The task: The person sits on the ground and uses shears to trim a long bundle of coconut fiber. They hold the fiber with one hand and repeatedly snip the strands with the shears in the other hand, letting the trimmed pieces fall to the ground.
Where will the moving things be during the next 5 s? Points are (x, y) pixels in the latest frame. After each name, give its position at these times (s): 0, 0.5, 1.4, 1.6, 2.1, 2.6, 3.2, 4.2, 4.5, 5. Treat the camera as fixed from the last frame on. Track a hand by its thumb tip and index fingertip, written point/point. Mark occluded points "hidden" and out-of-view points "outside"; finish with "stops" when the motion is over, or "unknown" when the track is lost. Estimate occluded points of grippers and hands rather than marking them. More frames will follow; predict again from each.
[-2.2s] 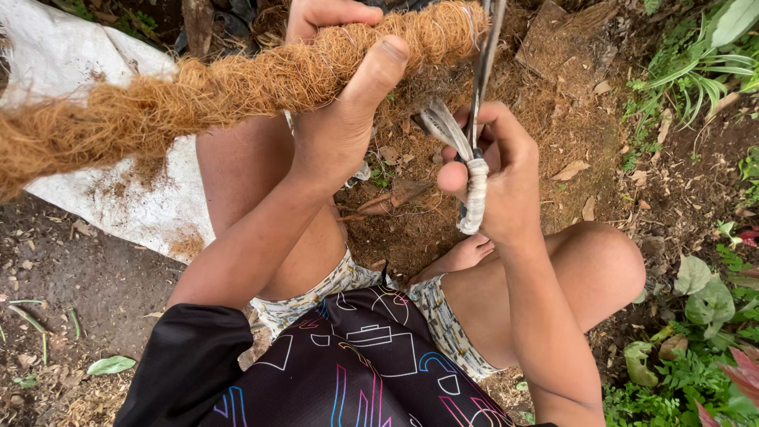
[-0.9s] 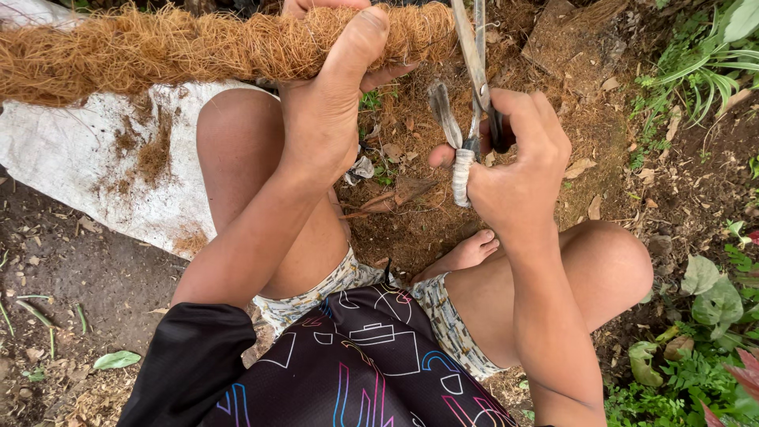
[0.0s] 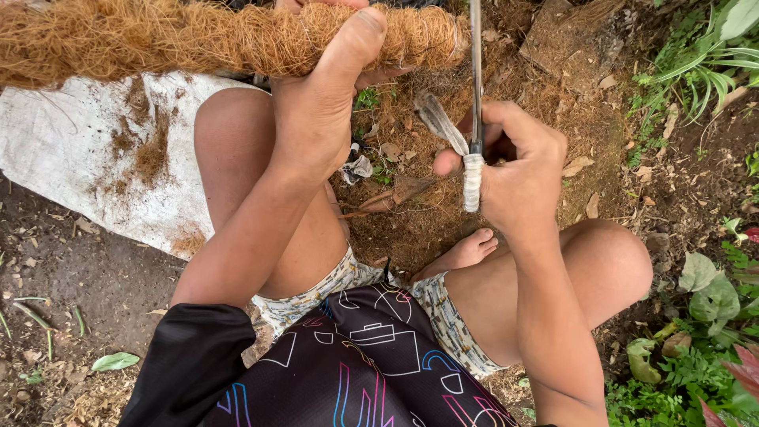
coconut fiber wrapped pole: (208, 40) (206, 54) (245, 18) (242, 20) (222, 24) (221, 24) (223, 30) (229, 31) (224, 36) (219, 40)
metal shears with cloth-wrapped handle: (477, 113) (476, 121) (472, 121) (462, 114) (474, 101) (477, 97) (455, 107) (492, 67) (479, 72) (498, 75)
left hand: (370, 29)/(358, 13) (371, 23)/(353, 10) outside outside (339, 2)/outside outside outside outside outside outside
right hand: (431, 153)/(464, 126) (435, 178)/(465, 129) (417, 167)/(458, 119) (414, 158)/(451, 128) (428, 147)/(453, 118) (434, 148)/(459, 109) (410, 156)/(440, 122) (469, 92)/(498, 67) (435, 103)/(485, 78) (454, 137)/(469, 83)

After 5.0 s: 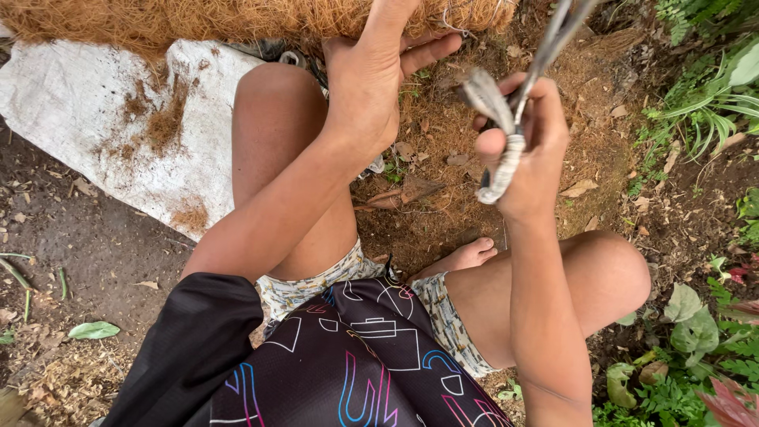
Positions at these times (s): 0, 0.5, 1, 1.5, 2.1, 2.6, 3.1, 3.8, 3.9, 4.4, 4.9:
coconut fiber wrapped pole: (261, 14) (345, 31) (341, 24) (299, 86) (301, 127) (297, 149) (301, 189) (316, 225) (318, 223) stops
metal shears with cloth-wrapped handle: (529, 85) (632, 78) (633, 89) (577, 129) (580, 123) (560, 133) (551, 132) (549, 140) (547, 144) (546, 144) (540, 137)
left hand: outside (502, 66)/(489, 36) (448, 27)/(465, 9) (473, 96)/(463, 39) (484, 124)/(479, 66) (487, 136)/(483, 84) (489, 146)/(496, 102) (478, 162)/(496, 146) (467, 166)/(493, 154) (456, 156)/(487, 145) (454, 152)/(488, 144)
right hand: (480, 139)/(497, 91) (561, 95)/(606, 58) (567, 130)/(608, 77) (515, 171)/(583, 138) (517, 153)/(580, 134) (505, 162)/(574, 146) (516, 153)/(564, 143) (506, 181)/(564, 147) (506, 187)/(560, 146) (507, 178)/(557, 149) (506, 171)/(546, 147)

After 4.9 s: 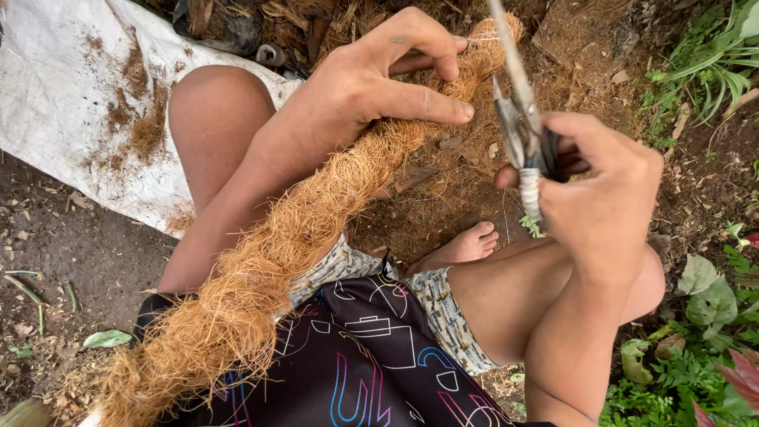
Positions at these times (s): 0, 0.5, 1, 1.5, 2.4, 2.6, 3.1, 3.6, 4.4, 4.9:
coconut fiber wrapped pole: (302, 223) (281, 144) (315, 46) (335, 2) (328, 7) (309, 11) (291, 19) (237, 40) (223, 60) (219, 46)
metal shears with cloth-wrapped handle: (529, 113) (619, 92) (650, 79) (702, 143) (530, 183) (513, 181) (524, 183) (522, 171) (522, 167) (505, 170)
left hand: (435, 137)/(469, 125) (462, 169)/(469, 117) (411, 103)/outside outside outside outside (256, 0)/(278, 20) (298, 40)/(305, 40) (326, 53)/(315, 42) (308, 52)/(293, 41)
right hand: (496, 152)/(536, 123) (555, 119)/(586, 77) (629, 85)/(624, 72) (629, 170)/(697, 102) (544, 272)/(506, 200) (505, 260)/(492, 188) (514, 256)/(499, 183) (496, 231)/(500, 184) (506, 232)/(502, 175) (485, 230)/(487, 173)

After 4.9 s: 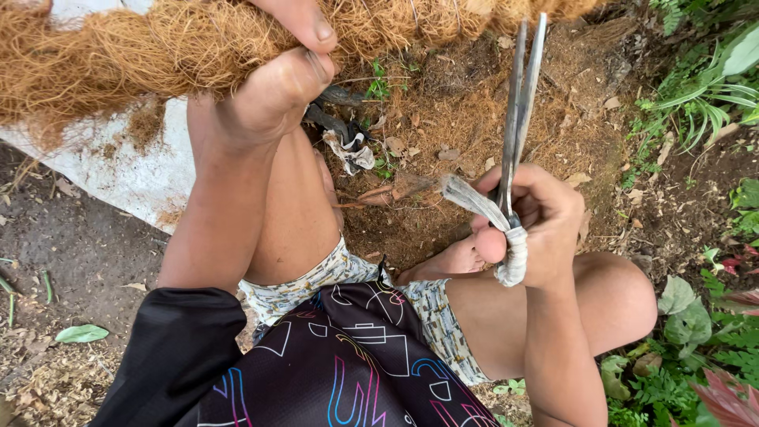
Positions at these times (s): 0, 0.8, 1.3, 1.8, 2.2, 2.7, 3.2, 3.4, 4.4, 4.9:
coconut fiber wrapped pole: (237, 43) (245, 16) (229, 12) (242, 29) (251, 58) (261, 89) (283, 76) (406, 22) (322, 6) (313, 12)
metal shears with cloth-wrapped handle: (506, 184) (500, 161) (503, 169) (512, 172) (522, 179) (515, 169) (630, 117) (650, 107) (459, 150) (470, 152)
left hand: (324, 56)/(311, 44) outside outside (322, 22)/(351, 16) (348, 63)/(352, 57) (398, 82)/(400, 82) (416, 117)/(462, 94) (427, 41)/(460, 15) outside outside
right hand: (485, 240)/(488, 186) (463, 208)/(483, 167) (467, 222)/(483, 172) (474, 220)/(496, 176) (498, 237)/(501, 187) (480, 210)/(494, 173) (585, 148)/(596, 119) (573, 107)/(626, 91) (411, 205)/(449, 155) (433, 200)/(454, 160)

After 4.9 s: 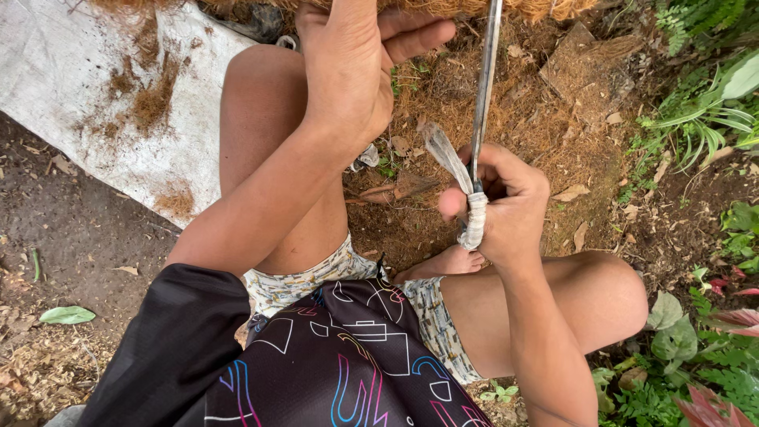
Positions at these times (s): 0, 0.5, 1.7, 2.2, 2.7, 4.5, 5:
coconut fiber wrapped pole: (332, 2) (291, 6) (253, 16) (248, 16) (250, 23) (675, 52) (639, 82)
metal shears with cloth-wrapped handle: (476, 154) (492, 153) (497, 163) (494, 164) (500, 164) (702, 180) (687, 190)
left hand: outside outside outside/(376, 9) outside/(379, 11) (391, 2)/(398, 14) (434, 124)/(454, 23) (415, 94)/(426, 58)
right hand: (436, 199)/(458, 162) (467, 207)/(474, 166) (477, 223)/(477, 172) (447, 212)/(482, 171) (475, 223)/(484, 175) (732, 179)/(704, 152) (708, 190)/(684, 157)

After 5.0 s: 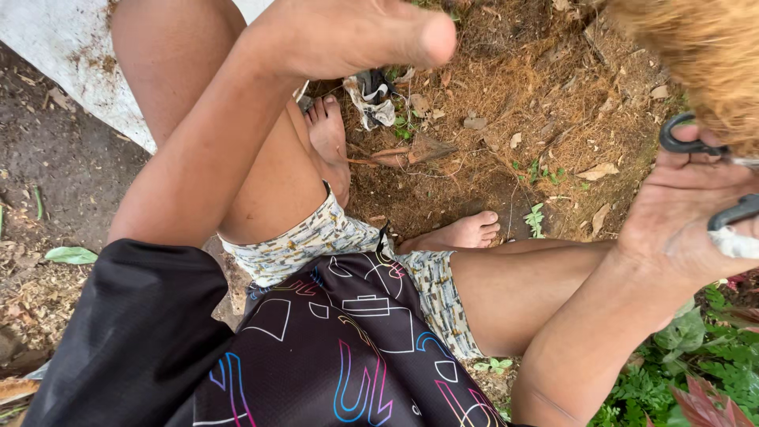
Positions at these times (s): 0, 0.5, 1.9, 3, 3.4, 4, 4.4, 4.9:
coconut fiber wrapped pole: (706, 47) outside outside (378, 23) (395, 40) outside outside outside
metal shears with cloth-wrapped handle: (735, 178) outside (666, 112) (637, 108) (649, 112) (752, 130) outside (711, 105)
left hand: (450, 37)/outside outside outside (396, 75)/outside (414, 112)/(432, 54) (367, 15)/outside outside outside
right hand: outside/(739, 141) outside (564, 126)/(660, 120) (570, 132)/(632, 124) (577, 128)/(638, 129) (705, 131)/(727, 114) (694, 122)/(745, 105) (668, 118)/(669, 99)

